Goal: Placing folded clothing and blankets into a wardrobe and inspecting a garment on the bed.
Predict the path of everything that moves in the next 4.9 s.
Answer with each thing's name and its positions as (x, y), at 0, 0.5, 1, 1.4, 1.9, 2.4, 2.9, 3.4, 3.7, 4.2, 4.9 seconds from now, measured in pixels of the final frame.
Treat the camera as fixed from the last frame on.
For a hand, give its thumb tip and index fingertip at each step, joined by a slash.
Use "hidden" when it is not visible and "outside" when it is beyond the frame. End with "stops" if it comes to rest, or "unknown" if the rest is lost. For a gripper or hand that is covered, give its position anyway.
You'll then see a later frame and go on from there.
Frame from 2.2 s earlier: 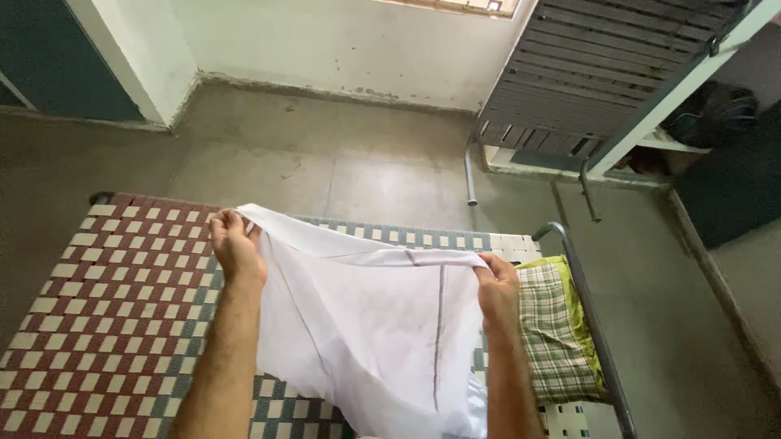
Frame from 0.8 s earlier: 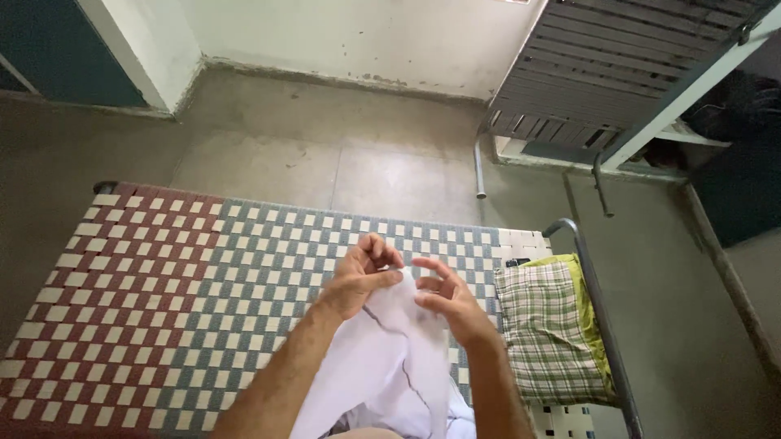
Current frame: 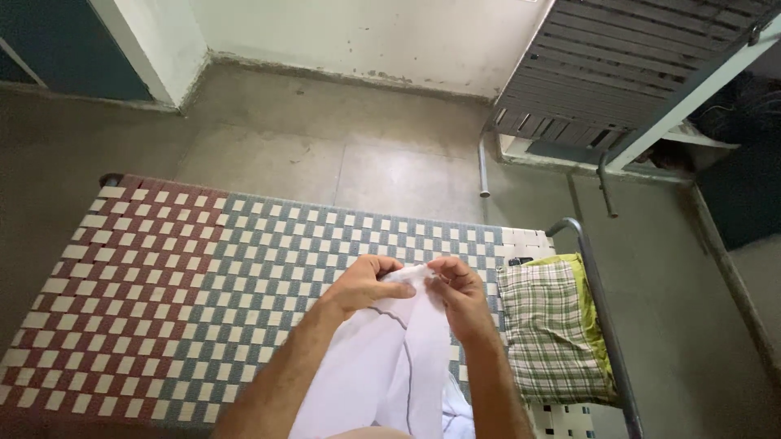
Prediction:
white cloth with dark stripes: (383, 366) (387, 366) (391, 365) (398, 362) (389, 357) (395, 337) (407, 333) (403, 318) (414, 341) (404, 334) (382, 291)
left hand: (410, 293)/(409, 284) (414, 284)/(411, 271) (397, 297)/(395, 296) (380, 322)/(381, 322) (382, 273)/(383, 278) (386, 286)/(390, 282) (347, 281)/(337, 275) (258, 259)/(261, 256) (308, 247)/(310, 235) (353, 250)/(356, 250) (218, 238)/(223, 239)
right hand: (429, 280)/(430, 270) (416, 286)/(410, 280) (432, 263)/(425, 264) (480, 247)/(473, 247) (453, 257)/(454, 254) (456, 231)/(448, 238) (497, 228)/(488, 230) (530, 231)/(522, 230) (471, 240)/(498, 214) (413, 245)/(405, 253) (597, 237)/(584, 229)

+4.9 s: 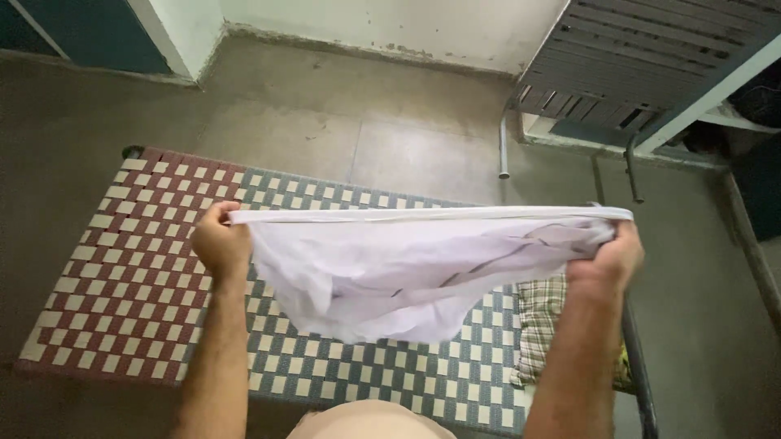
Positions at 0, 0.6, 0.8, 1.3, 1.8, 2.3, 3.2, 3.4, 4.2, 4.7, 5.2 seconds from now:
white cloth with dark stripes: (397, 268) (386, 308) (379, 328) (399, 315) (369, 339) (380, 329) (392, 333) (391, 332) (397, 332) (395, 321) (405, 305)
left hand: (235, 210)/(240, 211) (330, 203)/(331, 191) (391, 228)/(391, 214) (341, 226)/(344, 225) (339, 215)/(351, 216) (356, 226)/(353, 237) (407, 272)/(409, 232) (423, 249)/(413, 250) (437, 267)/(434, 233) (420, 243)/(422, 230) (396, 199)/(397, 191)
right hand: (624, 220)/(610, 212) (442, 238)/(461, 203) (402, 241)/(399, 234) (449, 225)/(443, 232) (379, 327)/(376, 311) (402, 259)/(390, 224) (420, 249)/(419, 255) (419, 243)/(420, 244) (455, 221)/(457, 222) (440, 252)/(439, 247) (481, 207)/(479, 207)

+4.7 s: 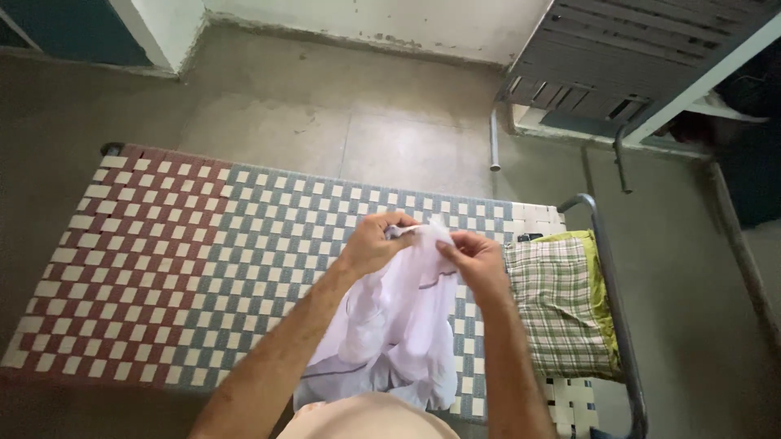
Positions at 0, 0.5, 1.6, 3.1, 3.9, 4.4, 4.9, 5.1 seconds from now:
white cloth with dark stripes: (393, 320) (402, 302) (380, 299) (385, 302) (381, 300) (376, 308) stops
left hand: (416, 240)/(418, 227) (391, 195)/(392, 187) (422, 196)/(428, 204) (411, 204)/(408, 189) (396, 188)/(392, 178) (408, 196)/(407, 188) (398, 194)/(395, 188) (399, 193)/(396, 187)
right hand: (437, 248)/(435, 243) (478, 202)/(475, 201) (442, 214)/(439, 215) (433, 246)/(430, 236) (438, 251)/(432, 247) (399, 244)/(413, 201) (421, 236)/(409, 227) (426, 237)/(414, 229)

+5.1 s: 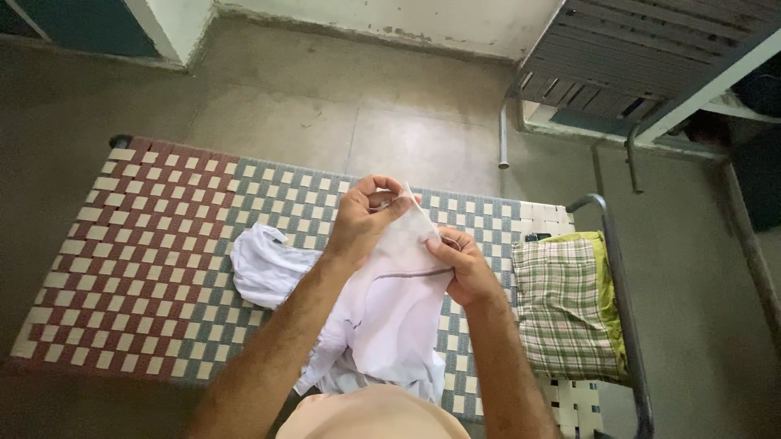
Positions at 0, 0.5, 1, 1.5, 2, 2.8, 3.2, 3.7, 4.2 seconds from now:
white cloth with dark stripes: (381, 311) (377, 305) (372, 287) (369, 307) (366, 311) (348, 282) (368, 298) (376, 307) (382, 288)
left hand: (407, 197)/(404, 191) (397, 184)/(391, 176) (311, 145)/(303, 138) (314, 168)/(319, 165) (408, 254)/(407, 250) (248, 143)/(250, 144) (367, 205)/(362, 182) (393, 237)/(392, 233) (308, 171)/(302, 172)
right hand: (433, 241)/(421, 233) (432, 271)/(424, 264) (472, 287)/(464, 284) (466, 265)/(464, 269) (432, 270)/(432, 267) (514, 286)/(509, 282) (459, 257)/(455, 260) (448, 279)/(445, 275) (522, 285)/(527, 289)

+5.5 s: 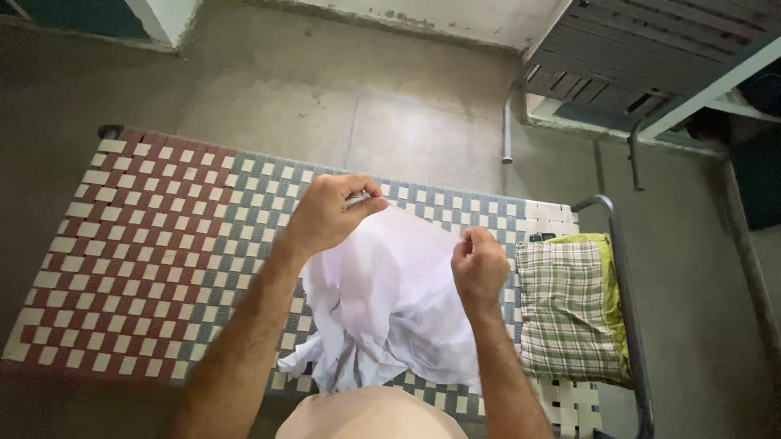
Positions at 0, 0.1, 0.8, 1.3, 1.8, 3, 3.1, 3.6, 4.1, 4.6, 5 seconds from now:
white cloth with dark stripes: (384, 293) (386, 293) (368, 267) (384, 312) (383, 302) (377, 321) (376, 322) (376, 321) (390, 336) (398, 330) (407, 335)
left hand: (387, 203)/(380, 197) (391, 202)/(385, 198) (242, 127)/(245, 130) (438, 280)/(438, 265) (409, 239)/(410, 232) (455, 294)/(456, 284) (451, 292)/(455, 287) (452, 291)/(456, 291) (478, 300)/(483, 305) (460, 288)/(464, 292) (431, 294)/(442, 290)
right hand: (467, 241)/(465, 238) (471, 244)/(467, 244) (544, 273)/(543, 265) (436, 268)/(435, 269) (472, 288)/(470, 287) (486, 286)/(478, 290) (485, 288)/(476, 292) (473, 296)/(466, 288) (483, 310)/(473, 309) (572, 350)/(577, 330) (549, 364)/(568, 335)

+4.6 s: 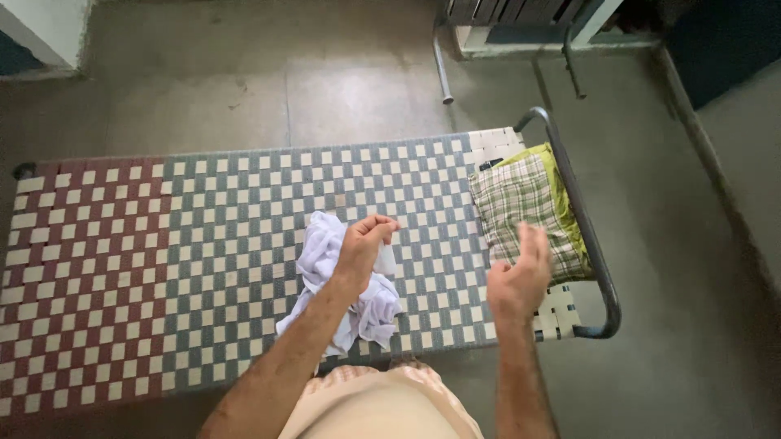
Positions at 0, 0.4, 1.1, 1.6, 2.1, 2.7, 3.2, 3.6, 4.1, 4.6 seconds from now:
white cloth with dark stripes: (339, 283) (352, 286) (340, 263) (339, 261) (334, 282) (329, 281) (320, 265) (321, 270) (332, 257) (314, 284)
left hand: (390, 227)/(395, 230) (367, 241)/(377, 234) (353, 293)/(359, 265) (321, 261)/(326, 263) (230, 272)/(234, 271) (236, 284)/(241, 285) (354, 283)/(354, 275) (333, 256)/(334, 249) (305, 199)/(306, 190) (276, 220)/(288, 215)
right hand: (508, 255)/(508, 236) (489, 273)/(501, 242) (375, 296)/(374, 285) (374, 280)/(375, 271) (367, 335)/(377, 330) (383, 298)/(385, 298) (364, 285)/(361, 276) (411, 252)/(405, 244) (424, 218)/(416, 218) (364, 240)/(370, 225)

